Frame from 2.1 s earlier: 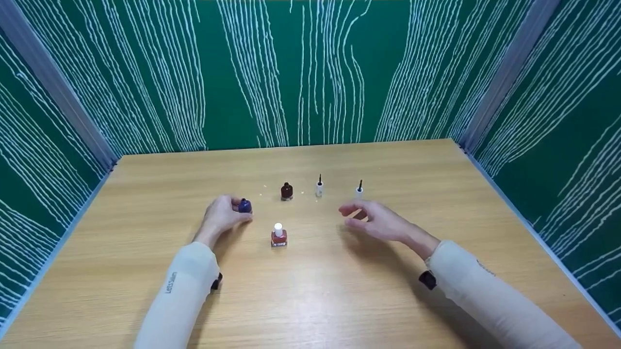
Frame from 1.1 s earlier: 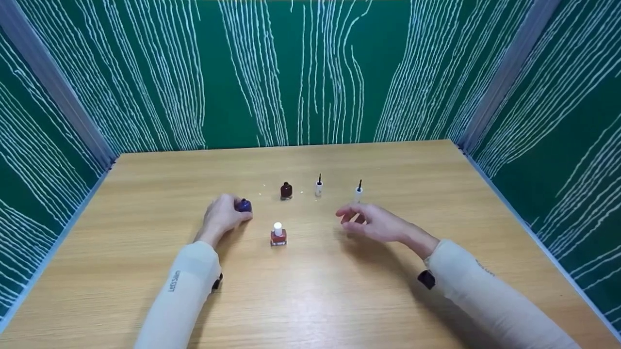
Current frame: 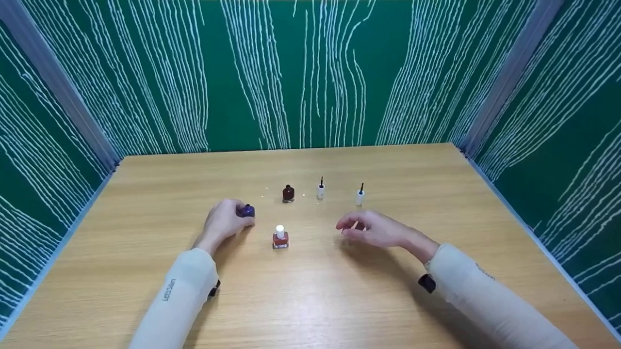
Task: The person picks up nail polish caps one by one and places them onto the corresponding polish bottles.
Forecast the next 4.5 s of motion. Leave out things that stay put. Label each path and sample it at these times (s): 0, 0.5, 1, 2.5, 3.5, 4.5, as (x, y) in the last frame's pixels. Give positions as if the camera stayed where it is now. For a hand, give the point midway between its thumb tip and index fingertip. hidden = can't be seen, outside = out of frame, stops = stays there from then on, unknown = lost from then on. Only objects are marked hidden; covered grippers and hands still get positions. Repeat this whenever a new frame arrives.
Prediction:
dark blue nail polish bottle: (246, 211) (245, 213) (256, 217) (304, 213) (321, 235) (317, 240)
left hand: (263, 212) (263, 216) (272, 219) (322, 218) (336, 239) (332, 245)
right hand: (352, 230) (352, 231) (366, 231) (378, 218) (374, 194) (368, 199)

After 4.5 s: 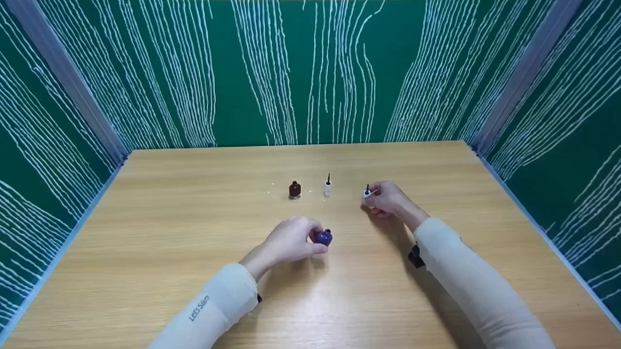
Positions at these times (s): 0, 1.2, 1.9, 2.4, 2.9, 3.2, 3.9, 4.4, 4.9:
white nail polish cap with blue brush: (367, 195) (370, 199) (369, 211) (371, 204) (373, 203) (373, 204) (376, 204) (372, 207) (370, 212)
right hand: (376, 197) (380, 202) (377, 215) (380, 206) (385, 206) (385, 207) (385, 203) (382, 204) (381, 210)

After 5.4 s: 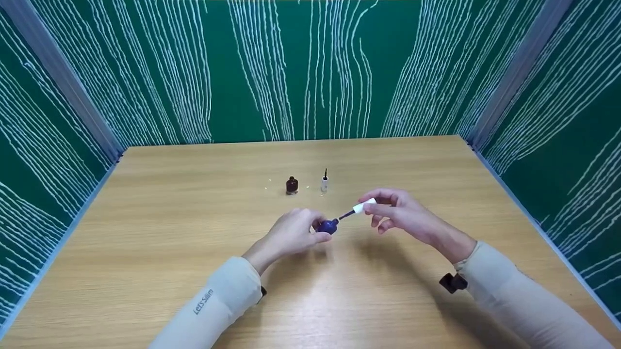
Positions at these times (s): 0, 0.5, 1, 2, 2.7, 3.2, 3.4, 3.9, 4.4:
white nail polish cap with blue brush: (362, 207) (361, 208) (360, 208) (354, 210) (349, 215) (348, 217) (347, 218) (344, 221) (345, 226)
right hand: (373, 203) (372, 205) (372, 205) (365, 208) (359, 215) (357, 218) (358, 220) stops

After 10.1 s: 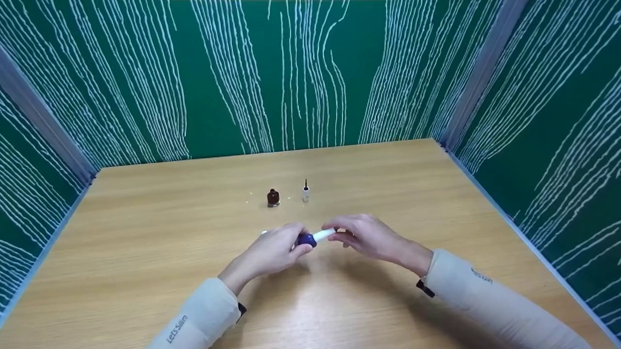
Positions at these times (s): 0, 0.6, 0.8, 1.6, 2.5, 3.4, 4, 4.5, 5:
white nail polish cap with blue brush: (324, 235) (324, 232) (326, 230) (326, 230) (325, 231) (322, 231) (317, 222) (316, 219) (312, 224)
right hand: (339, 234) (340, 232) (342, 231) (344, 231) (342, 231) (334, 221) (333, 234) (330, 231) (327, 233)

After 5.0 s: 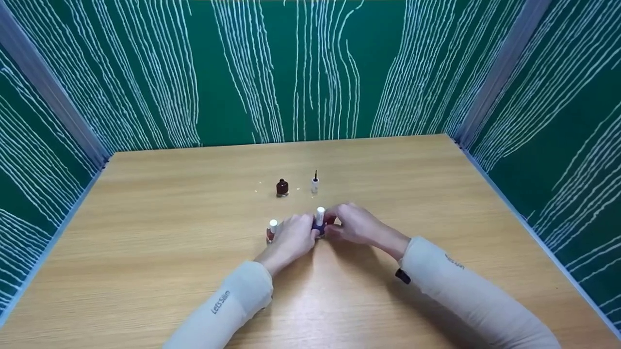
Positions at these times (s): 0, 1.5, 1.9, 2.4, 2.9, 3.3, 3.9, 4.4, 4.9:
left hand: (328, 229) (325, 230) (318, 210) (299, 193) (288, 187) (282, 187) (293, 186) stops
right hand: (336, 225) (335, 225) (348, 200) (347, 189) (346, 190) (345, 193) (357, 195) stops

